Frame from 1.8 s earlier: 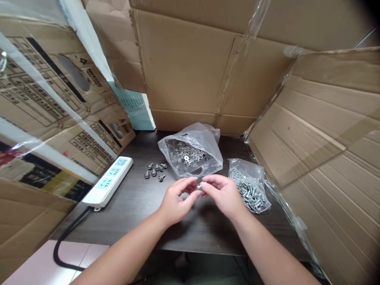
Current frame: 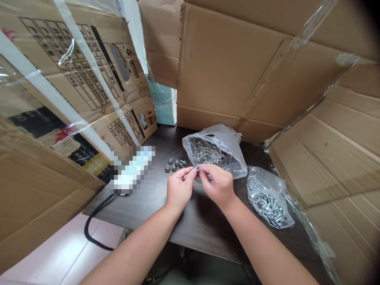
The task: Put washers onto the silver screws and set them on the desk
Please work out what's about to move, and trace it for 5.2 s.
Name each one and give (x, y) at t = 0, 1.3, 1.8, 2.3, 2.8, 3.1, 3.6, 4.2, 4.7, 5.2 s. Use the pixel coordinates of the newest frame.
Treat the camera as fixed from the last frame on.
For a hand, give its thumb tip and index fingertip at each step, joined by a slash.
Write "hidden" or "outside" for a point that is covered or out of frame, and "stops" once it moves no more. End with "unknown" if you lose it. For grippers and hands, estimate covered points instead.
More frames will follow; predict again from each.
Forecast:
silver screw: (196, 168) (198, 168) (198, 170) (197, 168) (208, 175) (210, 177) (211, 178) (229, 169) (222, 171) (224, 170)
small lock washer: (198, 167) (196, 169) (196, 170) (195, 169) hidden hidden hidden hidden hidden (223, 170)
flat silver washer: hidden hidden hidden (200, 154) (213, 174) (213, 176) (212, 178) (230, 170) (223, 171) (227, 171)
left hand: (198, 169)/(197, 168) (200, 172)/(198, 167) (198, 172)/(197, 167) (197, 171)/(197, 167) (209, 180)/(209, 176) (211, 181)/(211, 180) (212, 183)/(210, 182) (228, 172)/(231, 170) (221, 173)/(225, 171) (221, 174)/(227, 170)
right hand: (204, 171)/(197, 173) (207, 160)/(204, 159) (201, 156)/(197, 154) (201, 157)/(199, 154) (215, 174)/(214, 172) (215, 176)/(214, 174) (214, 180)/(209, 178) (235, 164)/(228, 171) (228, 171)/(220, 169) (226, 176)/(225, 167)

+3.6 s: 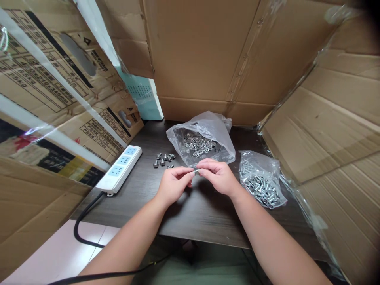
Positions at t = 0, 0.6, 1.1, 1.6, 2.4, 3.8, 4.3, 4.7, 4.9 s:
silver screw: (196, 169) (213, 158) (207, 160) (208, 160) (206, 157) (207, 157) (207, 157) (208, 158) (208, 160)
flat silver washer: (197, 169) (215, 158) (207, 160) (211, 159) stops
left hand: (197, 174)/(196, 173) (212, 161)/(216, 159) (205, 162)/(210, 160) (205, 163)/(210, 159) (203, 163)/(208, 157) (203, 162)/(208, 157) (203, 162)/(208, 157) (204, 163)/(209, 158) (205, 165)/(210, 159)
right hand: (199, 171)/(195, 170) (218, 152)/(213, 159) (211, 160)/(205, 159) (209, 165)/(209, 156) (223, 162)/(214, 158) (225, 161)/(217, 171) (225, 161)/(215, 171) (226, 158)/(218, 165) (215, 163)/(211, 157)

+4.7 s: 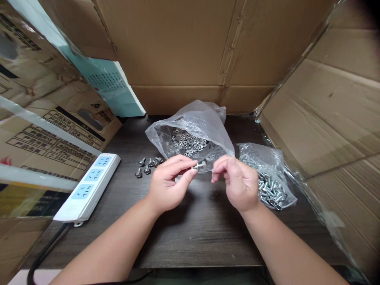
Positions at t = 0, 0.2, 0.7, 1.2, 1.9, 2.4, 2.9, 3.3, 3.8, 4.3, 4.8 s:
right hand: (225, 164)/(215, 174) (210, 172)/(205, 165) (209, 166)/(205, 170) (206, 168)/(205, 173) (203, 176)/(201, 166) stops

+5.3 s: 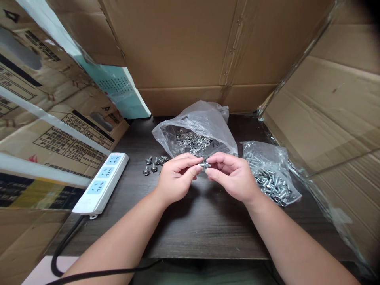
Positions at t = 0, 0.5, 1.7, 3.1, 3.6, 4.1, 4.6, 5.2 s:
right hand: (207, 171)/(208, 162) (205, 172)/(205, 164) (206, 166)/(206, 173) (206, 171)/(206, 164) stops

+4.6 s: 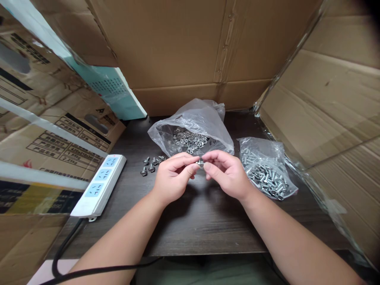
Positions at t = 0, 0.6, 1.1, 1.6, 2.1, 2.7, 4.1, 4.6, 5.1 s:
left hand: (200, 167)/(204, 162) (203, 169)/(205, 163) (202, 168)/(204, 163) (202, 168)/(200, 165) (201, 168)/(198, 164) (202, 171)/(199, 168) stops

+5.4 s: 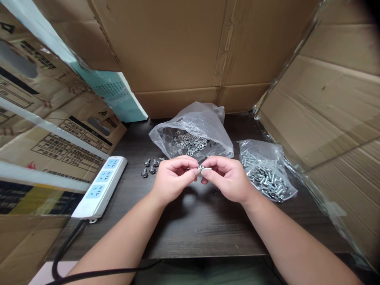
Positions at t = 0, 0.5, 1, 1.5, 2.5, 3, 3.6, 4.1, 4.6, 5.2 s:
silver screw: (204, 169) (204, 169) (204, 168) (202, 170) (202, 170) (199, 167) (167, 166) hidden hidden hidden
left hand: (201, 173)/(199, 171) (202, 173)/(199, 171) (202, 172)/(199, 171) (201, 175)/(199, 173) (199, 174)/(200, 176) (202, 176)/(205, 163) (172, 169)/(171, 166) (169, 170)/(166, 173) (171, 169)/(166, 172) (172, 165)/(167, 163)
right hand: (201, 173)/(201, 173) (202, 174)/(203, 171) (202, 173)/(201, 170) (203, 164)/(204, 177) (202, 170)/(202, 174) (200, 166)/(200, 171) (200, 164)/(199, 166) (198, 166)/(196, 168) (197, 168)/(195, 168) (241, 164)/(236, 165)

